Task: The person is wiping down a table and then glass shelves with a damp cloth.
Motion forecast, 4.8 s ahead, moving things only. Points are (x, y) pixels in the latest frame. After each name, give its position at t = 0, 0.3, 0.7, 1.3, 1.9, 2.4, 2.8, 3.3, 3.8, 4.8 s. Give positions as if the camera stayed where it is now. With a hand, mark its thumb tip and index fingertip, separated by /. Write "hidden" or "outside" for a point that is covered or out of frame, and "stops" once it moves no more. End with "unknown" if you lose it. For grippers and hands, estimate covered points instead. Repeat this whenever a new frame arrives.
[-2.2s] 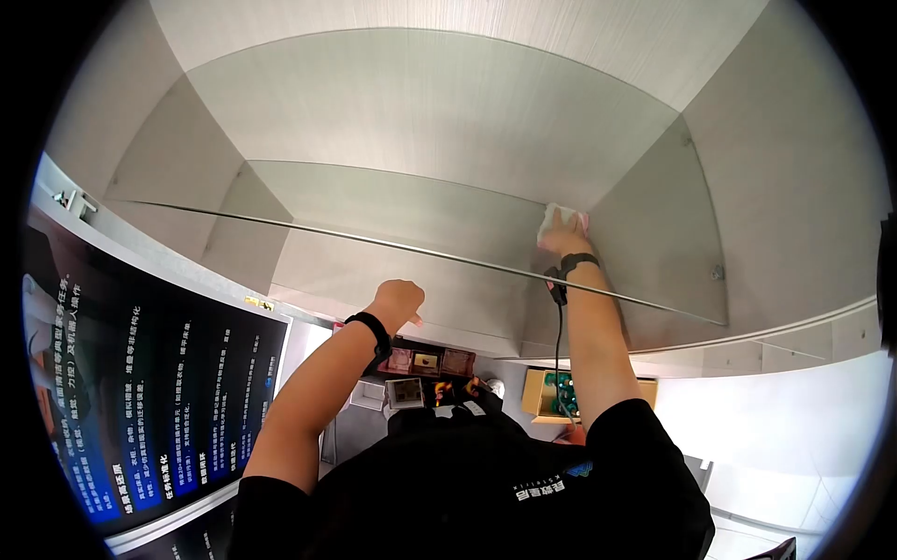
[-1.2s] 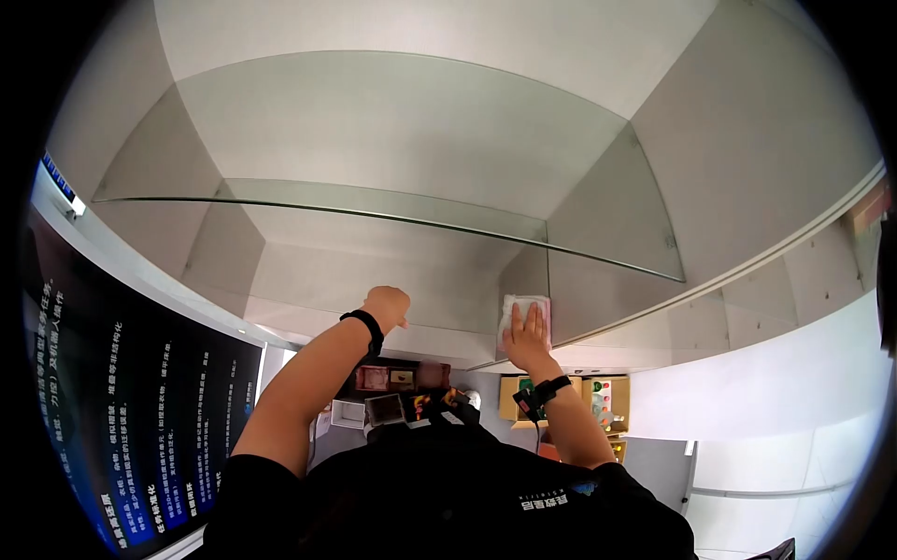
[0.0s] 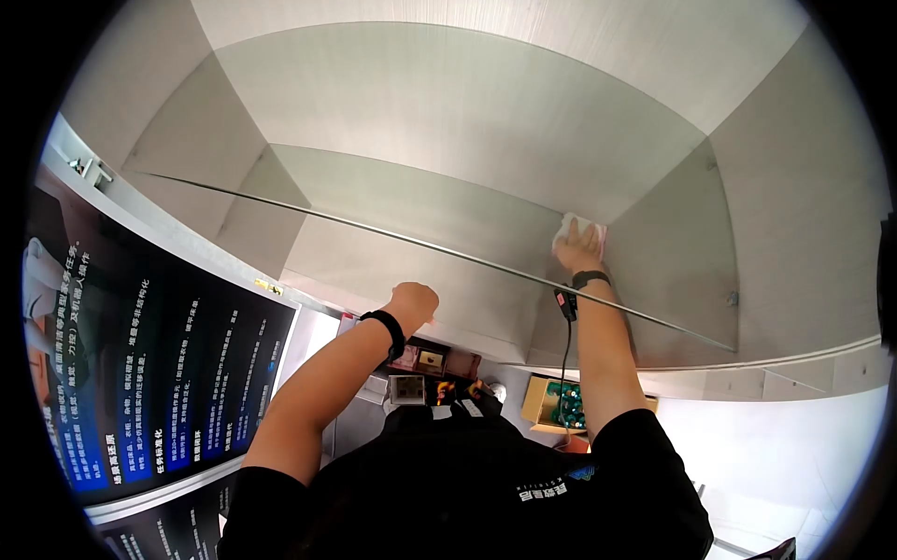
white cloth with pink trim: (580, 234) (579, 242) (560, 295) (545, 304) (548, 226) (547, 231) (537, 283) (529, 309) (530, 246) (525, 242)
right hand: (561, 235)/(575, 216) (561, 245)/(573, 223) (538, 300)/(553, 272) (523, 311)/(539, 280) (530, 230)/(536, 205) (528, 233)/(537, 209) (515, 289)/(524, 260) (507, 318)/(515, 286) (509, 255)/(516, 226) (505, 249)/(514, 222)

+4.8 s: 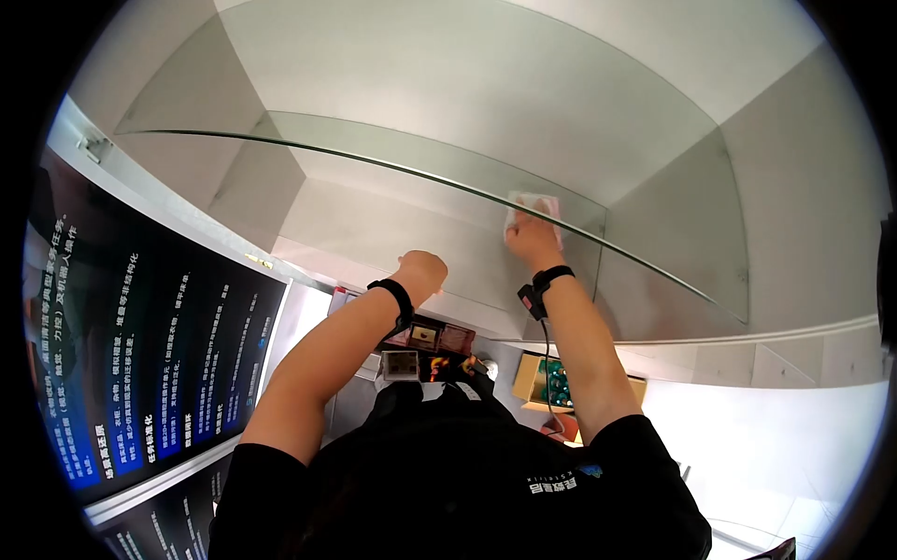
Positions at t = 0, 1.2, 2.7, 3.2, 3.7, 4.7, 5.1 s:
white cloth with pink trim: (533, 216) (520, 282) (478, 232) (488, 184) (493, 172) (475, 267) (486, 238)
left hand: (436, 290)/(423, 277) (508, 296)/(528, 276) (467, 240)/(467, 235) (481, 204)/(485, 192) (484, 187)/(498, 169) (459, 292)/(470, 275) (470, 261)/(477, 244)
right hand: (512, 222)/(522, 195) (544, 290)/(543, 270) (485, 237)/(484, 217) (490, 203)/(496, 182) (495, 192)/(499, 164) (475, 292)/(479, 262) (482, 256)/(485, 224)

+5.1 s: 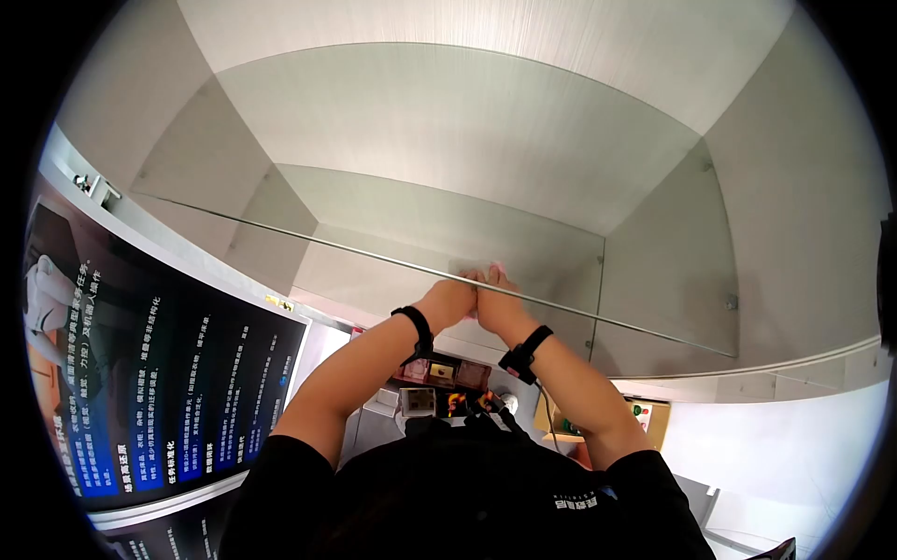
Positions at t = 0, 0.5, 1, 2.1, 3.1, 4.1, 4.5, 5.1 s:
white cloth with pink trim: (482, 280) (483, 227) (481, 219) (418, 304) (454, 208) (400, 296) (412, 276) (442, 209)
left hand: (468, 304)/(475, 286) (481, 247)/(485, 229) (477, 242)/(481, 224) (409, 319)/(420, 296) (453, 218)/(458, 202) (393, 316)/(403, 290) (406, 298)/(412, 272) (439, 220)/(444, 204)
right hand: (478, 298)/(480, 267) (481, 249)/(486, 219) (484, 249)/(485, 216) (515, 330)/(519, 301) (534, 358)/(548, 354) (535, 358)/(547, 357) (536, 346)/(535, 345) (535, 353)/(533, 350)

